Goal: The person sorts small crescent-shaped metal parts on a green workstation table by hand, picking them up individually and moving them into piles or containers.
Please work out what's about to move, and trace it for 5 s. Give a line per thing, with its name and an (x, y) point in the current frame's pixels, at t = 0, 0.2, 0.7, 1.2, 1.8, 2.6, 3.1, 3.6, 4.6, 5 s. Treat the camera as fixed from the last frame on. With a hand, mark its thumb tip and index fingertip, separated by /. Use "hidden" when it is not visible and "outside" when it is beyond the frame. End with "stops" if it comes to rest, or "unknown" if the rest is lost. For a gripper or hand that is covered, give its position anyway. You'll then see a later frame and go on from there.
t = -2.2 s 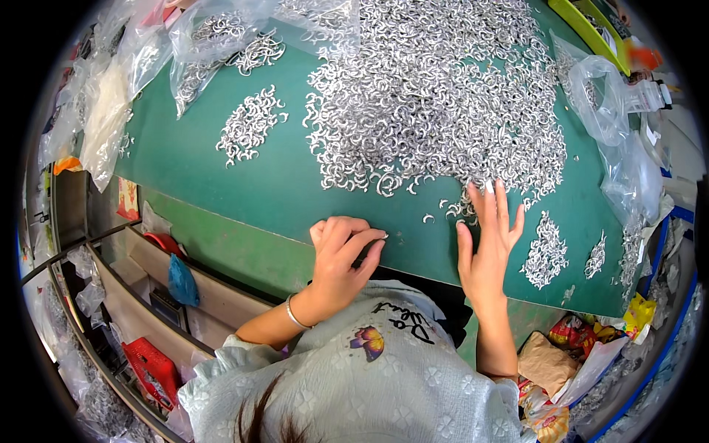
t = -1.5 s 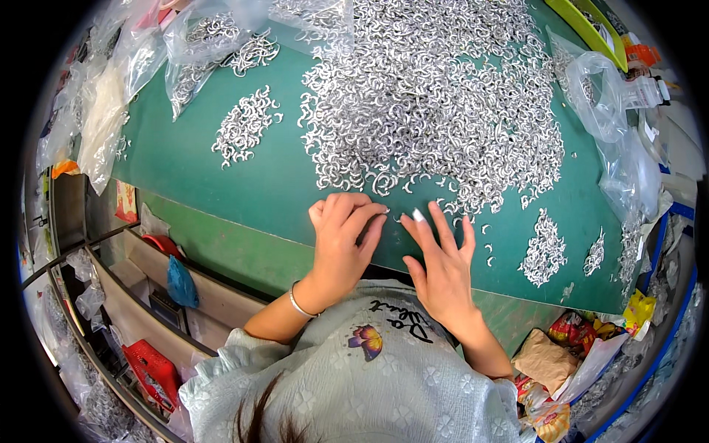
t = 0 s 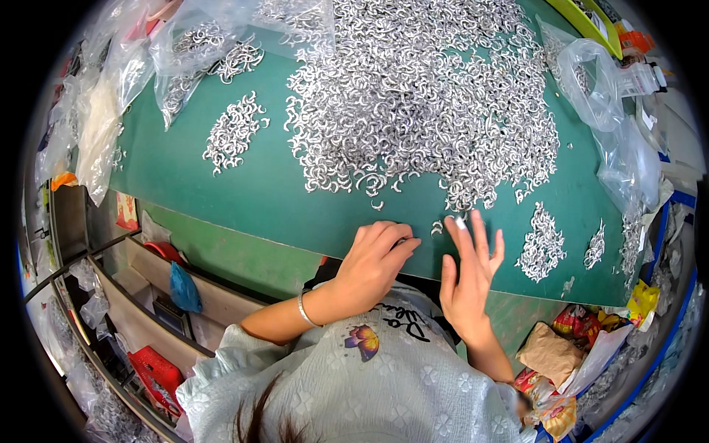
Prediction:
left hand: (406, 257)/(417, 241) (399, 255)/(410, 242) (396, 253)/(408, 241) (383, 251)/(397, 237) (388, 254)/(401, 243) (413, 257)/(424, 242) (396, 254)/(403, 238) (397, 238)/(402, 215) (354, 207)/(370, 190) (397, 249)/(410, 235)
right hand: (441, 257)/(453, 222) (442, 260)/(454, 228) (434, 253)/(445, 219) (428, 254)/(443, 216) (420, 260)/(442, 221) (439, 236)/(446, 201) (413, 268)/(424, 228) (424, 256)/(425, 225) (452, 250)/(462, 221) (426, 256)/(443, 217)

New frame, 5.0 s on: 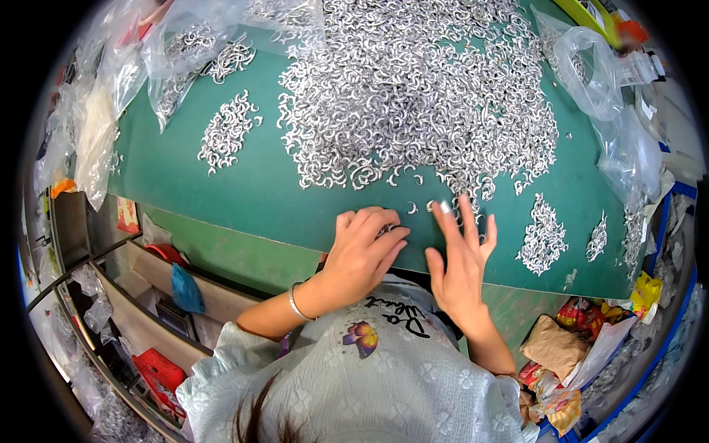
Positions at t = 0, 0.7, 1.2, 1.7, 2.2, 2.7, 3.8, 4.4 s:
left hand: (395, 244)/(407, 229) (394, 242)/(407, 220) (403, 255)/(414, 236) (393, 248)/(403, 235) (395, 220)/(402, 208) (391, 219)/(397, 207) (412, 221)/(424, 206) (419, 237)/(432, 221)
right hand: (424, 251)/(440, 211) (407, 258)/(422, 213) (430, 227)/(457, 184) (402, 256)/(422, 206) (413, 266)/(428, 215) (426, 255)/(441, 215) (434, 254)/(441, 224) (444, 259)/(460, 224)

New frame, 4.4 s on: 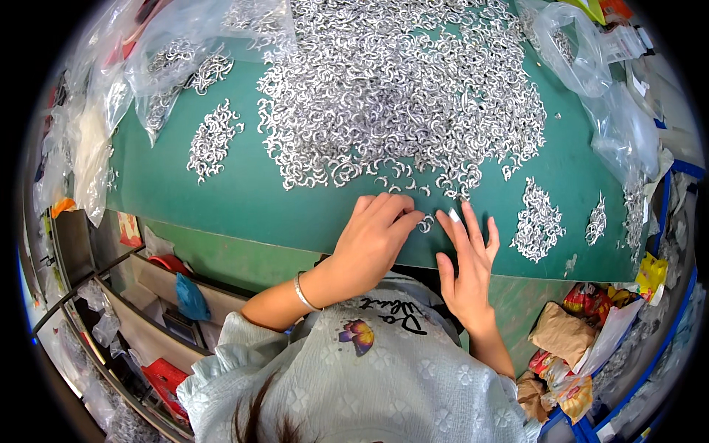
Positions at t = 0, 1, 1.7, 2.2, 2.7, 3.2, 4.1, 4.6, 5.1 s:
small bunch of silver crescent parts: (375, 235) (375, 235) (375, 235) (375, 235) (375, 235) (375, 235) (375, 235) (375, 235) (358, 217)
small bunch of silver crescent parts: (425, 224) (446, 228) (435, 228) (440, 231) (436, 228) (442, 235) (433, 236) (436, 237) hidden
left hand: (407, 231)/(419, 214) (430, 236)/(444, 216) (430, 240)/(444, 224) (435, 251)/(444, 234) (421, 251)/(430, 235) (422, 245)/(438, 226) (414, 256)/(433, 264) (381, 270)/(396, 255) (361, 227)/(371, 215)
right hand: (435, 252)/(448, 215) (452, 256)/(469, 224) (460, 261)/(470, 238) (471, 255)/(487, 234) (462, 261)/(472, 244) (459, 261)/(466, 244) (437, 239)/(437, 211) (440, 248)/(441, 221) (405, 263)/(415, 219)

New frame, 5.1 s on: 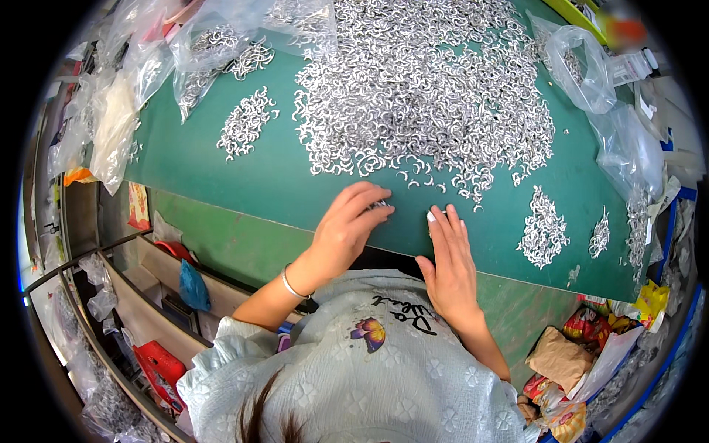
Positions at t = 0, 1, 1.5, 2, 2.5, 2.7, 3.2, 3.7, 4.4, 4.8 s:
small bunch of silver crescent parts: (379, 205) (370, 201) (370, 201) (370, 201) (379, 202) (416, 210) (494, 230) (489, 234) hidden hidden
left hand: (377, 220)/(389, 208) (375, 250)/(364, 288) (192, 121)/(211, 105) (231, 125)/(230, 105) (375, 227)/(391, 199) (399, 241)/(419, 211) (473, 258)/(489, 235) (440, 212)/(475, 194) (420, 208)/(449, 190) (444, 215)/(467, 198)
right hand: (416, 259)/(429, 216) (435, 280)/(434, 261) (433, 269)/(426, 256) (436, 263)/(430, 254) (455, 253)/(452, 243) (468, 251)/(465, 237) (497, 248)/(512, 227) (449, 251)/(467, 218) (478, 227)/(498, 200) (488, 228)/(505, 201)

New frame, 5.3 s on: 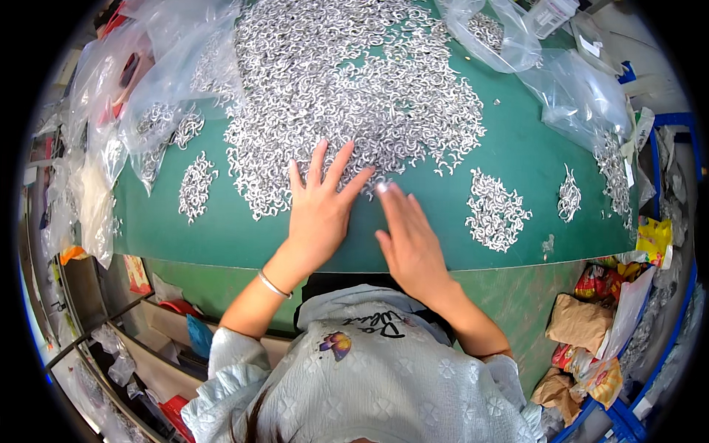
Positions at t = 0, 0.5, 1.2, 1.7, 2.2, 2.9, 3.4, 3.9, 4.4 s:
left hand: (345, 194)/(368, 168) (355, 239)/(371, 214) (371, 246)/(376, 215) (355, 243)/(361, 211) (368, 260)/(381, 233) (374, 275)/(390, 253) (387, 268)/(398, 249) (363, 228)/(367, 211) (368, 231)/(369, 222)
right hand: (377, 233)/(385, 189) (388, 211)/(388, 172) (396, 235)/(387, 206) (416, 224)/(404, 196) (406, 260)/(396, 235) (429, 234)/(428, 206) (426, 258)/(421, 228) (425, 264)/(413, 242) (432, 253)/(426, 227)

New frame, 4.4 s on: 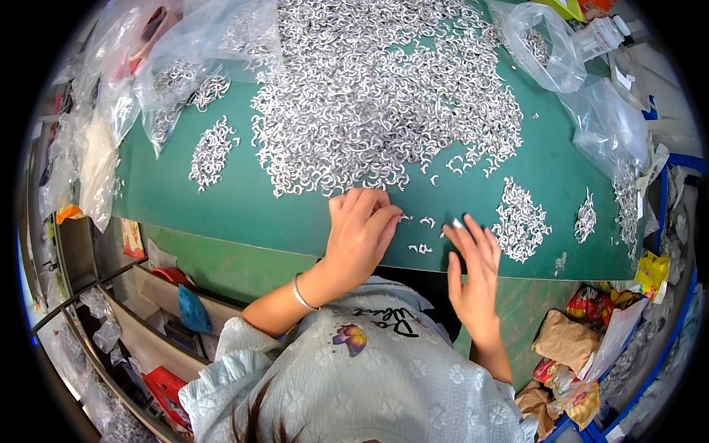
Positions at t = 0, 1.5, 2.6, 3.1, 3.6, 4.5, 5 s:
left hand: (394, 223)/(398, 213) (380, 235)/(397, 214) (367, 220)/(386, 193) (378, 230)/(391, 207) (388, 238)/(397, 225) (391, 233)/(402, 213) (385, 230)/(393, 210)
right hand: (455, 254)/(454, 227) (434, 206)/(429, 173) (426, 216)/(417, 200) (431, 221)/(425, 197) (442, 227)/(438, 210) (434, 227)/(428, 210) (433, 215)/(432, 189)

